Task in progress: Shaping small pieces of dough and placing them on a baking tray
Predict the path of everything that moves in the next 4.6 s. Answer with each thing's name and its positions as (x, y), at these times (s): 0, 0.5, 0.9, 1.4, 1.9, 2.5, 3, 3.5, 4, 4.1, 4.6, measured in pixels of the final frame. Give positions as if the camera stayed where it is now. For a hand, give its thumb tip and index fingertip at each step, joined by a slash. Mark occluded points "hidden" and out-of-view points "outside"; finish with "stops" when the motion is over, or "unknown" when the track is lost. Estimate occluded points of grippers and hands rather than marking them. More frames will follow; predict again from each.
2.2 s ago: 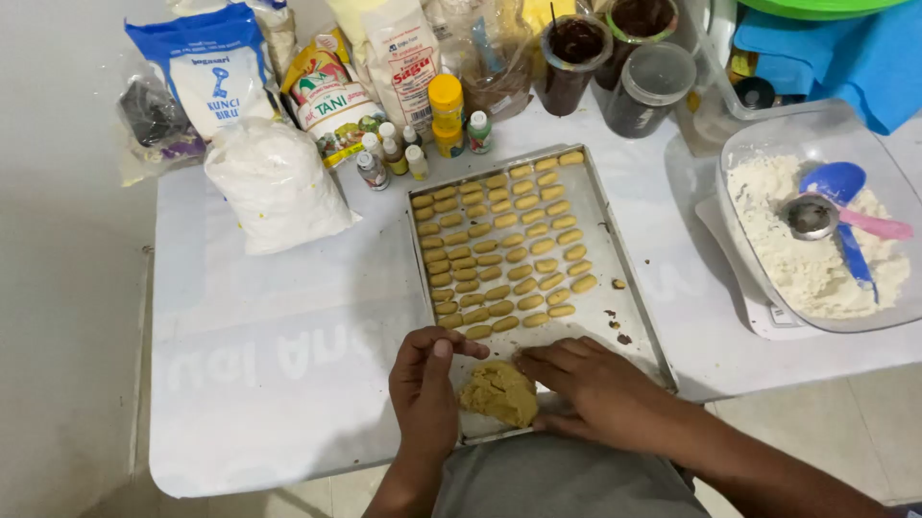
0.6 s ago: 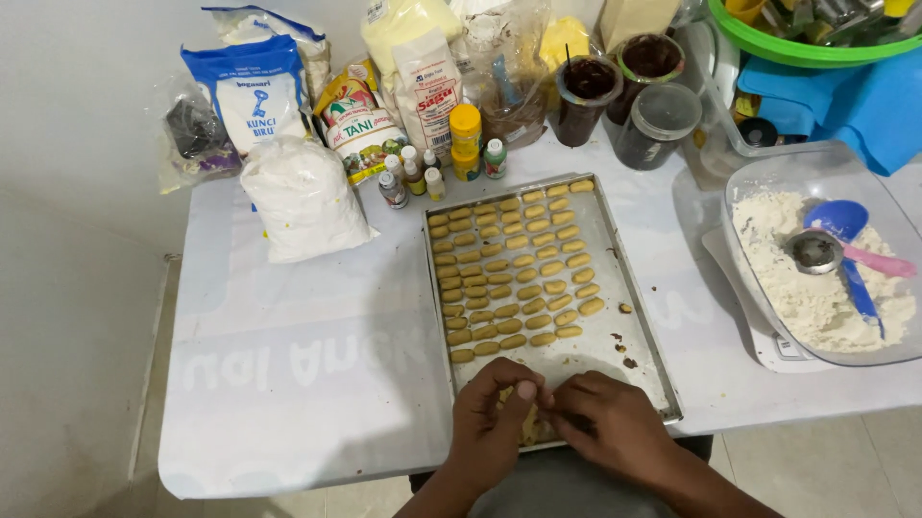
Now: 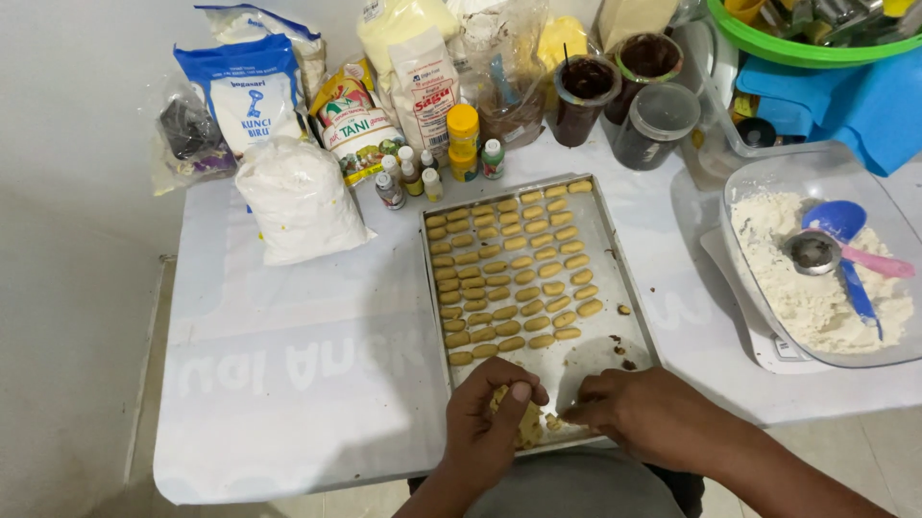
small yellow dough piece: hidden (567, 415) (565, 401) hidden hidden hidden hidden hidden hidden hidden (539, 369)
left hand: (522, 382)/(537, 387) (525, 375)/(537, 383) (519, 346)/(530, 339) (447, 308)/(498, 283) (454, 305)/(527, 292) (453, 313)/(528, 287) (468, 318)/(531, 289) (456, 316)/(520, 280) (467, 327)/(528, 293) (472, 331)/(534, 299) (518, 327)/(565, 315)
right hand: (605, 428)/(562, 418) (575, 420)/(558, 405) (559, 411)/(543, 386) (517, 460)/(501, 389) (507, 445)/(488, 383) (538, 475)/(500, 410) (530, 439)/(504, 370) (533, 461)/(505, 402) (535, 404)/(519, 344) (538, 415)/(521, 352) (549, 390)/(536, 355)

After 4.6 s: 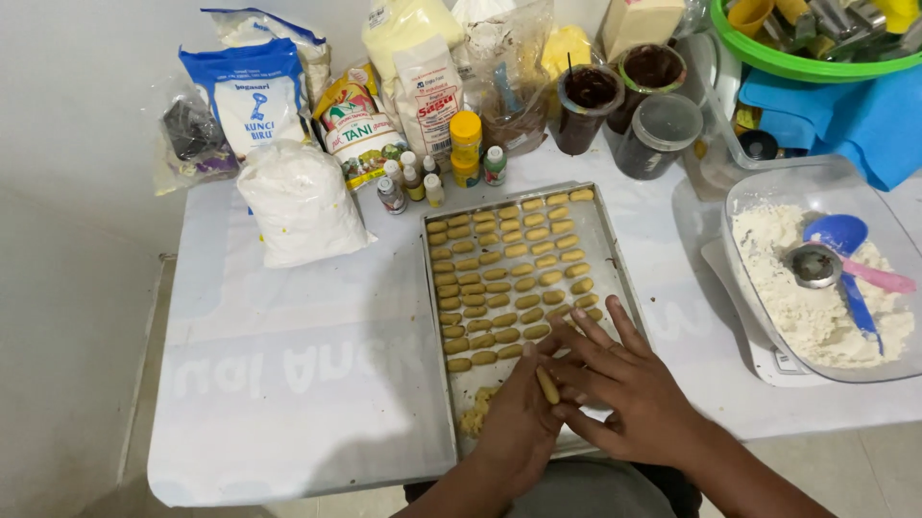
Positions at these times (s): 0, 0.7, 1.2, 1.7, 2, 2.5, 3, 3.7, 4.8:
small yellow dough piece: (547, 384) (574, 384) (578, 397) (549, 393) (532, 391) (533, 404) (539, 413) (580, 203) (586, 210)
left hand: (527, 341)/(574, 329) (563, 372)/(597, 368) (572, 381)/(602, 387) (454, 337)/(523, 299) (458, 341)/(518, 301) (474, 346)/(528, 304) (483, 351)/(532, 311) (440, 386)/(476, 340) (486, 382)/(486, 347)
right hand: (557, 406)/(545, 370) (575, 404)/(568, 368) (572, 416)/(564, 374) (534, 438)/(513, 376) (544, 401)/(535, 373) (536, 417)/(533, 393) (541, 422)/(532, 402) (586, 210)/(582, 193) (540, 444)/(519, 394)

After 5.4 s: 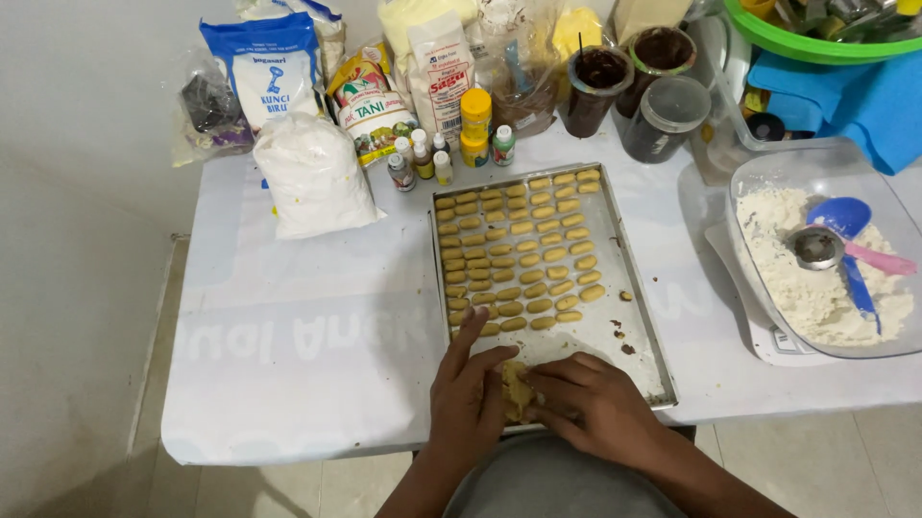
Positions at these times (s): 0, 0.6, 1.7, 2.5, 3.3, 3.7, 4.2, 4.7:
large lump of yellow dough: (516, 390) (517, 395) (504, 386) (478, 383) (498, 408) (504, 373) stops
small yellow dough piece: hidden hidden (539, 396) hidden (555, 389) (564, 390) (569, 381) (564, 345)
left hand: (491, 367)/(512, 349) (495, 371)/(514, 357) (486, 376)/(496, 350) (451, 396)/(481, 369) (470, 390)/(503, 368) (476, 383)/(509, 359) (517, 346)/(531, 334) (546, 348)/(553, 335)
right hand: (529, 412)/(524, 379) (531, 406)/(532, 398) (532, 407)/(532, 386) (549, 405)/(542, 401) (558, 400)/(545, 370) (573, 403)/(573, 391) (560, 394)/(561, 376) (556, 354)/(557, 327)

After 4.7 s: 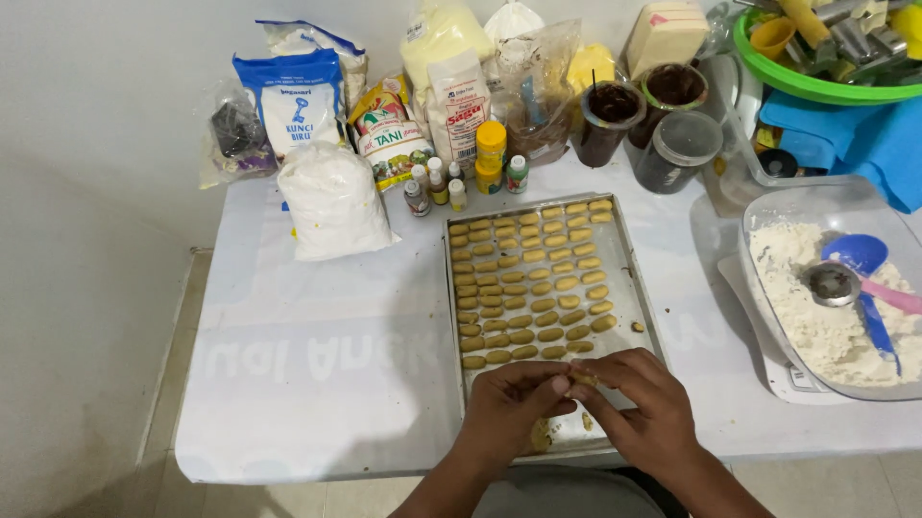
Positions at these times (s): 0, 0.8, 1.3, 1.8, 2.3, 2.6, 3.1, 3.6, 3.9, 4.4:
small yellow dough piece: (582, 378) (589, 385) (595, 412) (616, 392) hidden hidden hidden (535, 371) hidden hidden
left hand: (563, 381)/(570, 367) (583, 415)/(579, 388) (575, 424)/(578, 417) (599, 434)/(588, 430) (475, 338)/(528, 321) (459, 334)/(504, 312) (471, 320)/(525, 302) (485, 319)/(548, 308) (482, 314)/(551, 304) (463, 312)/(533, 289)
right hand: (574, 388)/(575, 360) (578, 393)/(576, 371) (587, 421)/(579, 415) (605, 403)/(598, 390) (510, 462)/(486, 396) (529, 454)/(509, 394) (526, 476)/(491, 394) (553, 421)/(533, 357) (560, 398)/(538, 351) (543, 468)/(520, 403)

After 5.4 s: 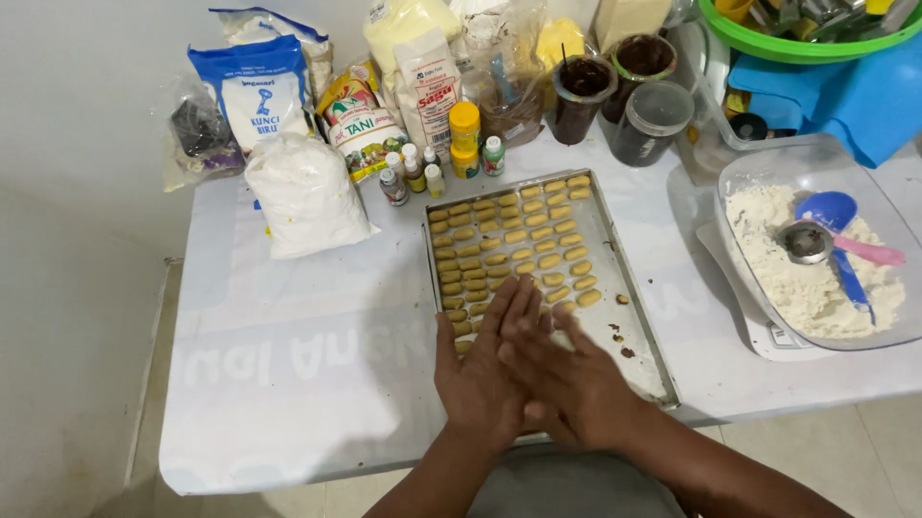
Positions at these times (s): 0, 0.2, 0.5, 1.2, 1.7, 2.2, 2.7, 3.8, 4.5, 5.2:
large lump of yellow dough: (500, 384) (500, 384) (500, 384) (500, 384) (500, 384) (500, 384) (500, 384) (503, 406) (526, 402) (526, 402)
small yellow dough piece: hidden hidden hidden (512, 359) (564, 268) (577, 205) stops
left hand: (441, 314)/(513, 279) (432, 319)/(508, 278) (432, 318)/(502, 279) (451, 306)/(521, 285) (434, 323)/(494, 288) (393, 349)/(453, 310) (410, 349)/(450, 325) (417, 378)/(440, 366) (450, 386)/(461, 374) (448, 315)/(497, 296)
right hand: (529, 404)/(504, 349) (523, 407)/(500, 355) (517, 427)/(493, 385) (522, 368)/(516, 343) (579, 280)/(571, 262) (588, 206)/(589, 203) (605, 233)/(589, 205) (530, 419)/(529, 407) (556, 412)/(552, 388) (495, 451)/(478, 387)

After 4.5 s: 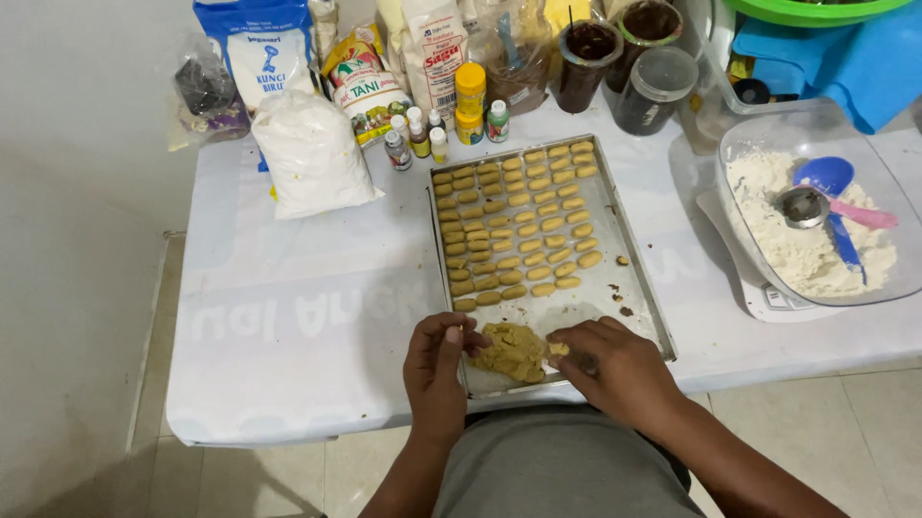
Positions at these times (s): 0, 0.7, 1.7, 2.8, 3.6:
small yellow dough piece: (558, 348) hidden hidden (527, 257) (561, 276)
left hand: (453, 331)/(464, 321) (452, 266)/(500, 249) (473, 232)/(540, 215) (455, 227)/(526, 200) (545, 265)/(563, 254)
right hand: (554, 363)/(550, 340) (496, 390)/(481, 331) (518, 390)/(489, 341) (537, 284)/(540, 237) (558, 283)/(563, 258)

